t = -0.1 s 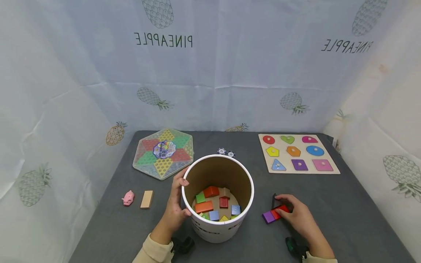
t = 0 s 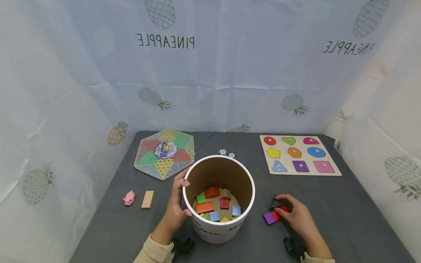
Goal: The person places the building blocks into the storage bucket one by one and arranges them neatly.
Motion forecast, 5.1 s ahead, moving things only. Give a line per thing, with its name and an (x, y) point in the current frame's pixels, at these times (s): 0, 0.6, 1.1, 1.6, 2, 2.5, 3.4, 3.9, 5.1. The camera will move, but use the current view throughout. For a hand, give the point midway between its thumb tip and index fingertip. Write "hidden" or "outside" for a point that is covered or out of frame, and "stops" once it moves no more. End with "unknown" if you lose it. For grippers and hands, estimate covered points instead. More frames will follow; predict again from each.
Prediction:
black triangular block: (278, 202) (271, 202) (270, 177) (227, 185) (208, 198) stops
red rectangular block: (280, 213) (280, 213) (280, 213) (280, 213) (280, 213) (280, 213) (282, 216) (282, 183) (221, 213)
right hand: (276, 207) (276, 199) (275, 178) (228, 187) (246, 183) (282, 198) (281, 220) (280, 187) (263, 196)

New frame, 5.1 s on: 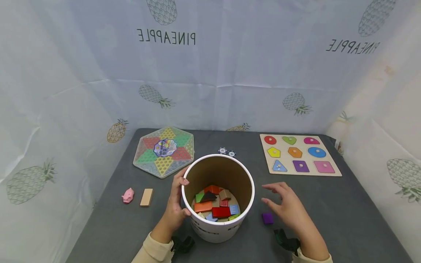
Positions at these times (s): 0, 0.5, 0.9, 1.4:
purple square block: (268, 218) (268, 217) (265, 207) (242, 183)
right hand: (263, 196) (261, 221) (260, 209) (243, 186)

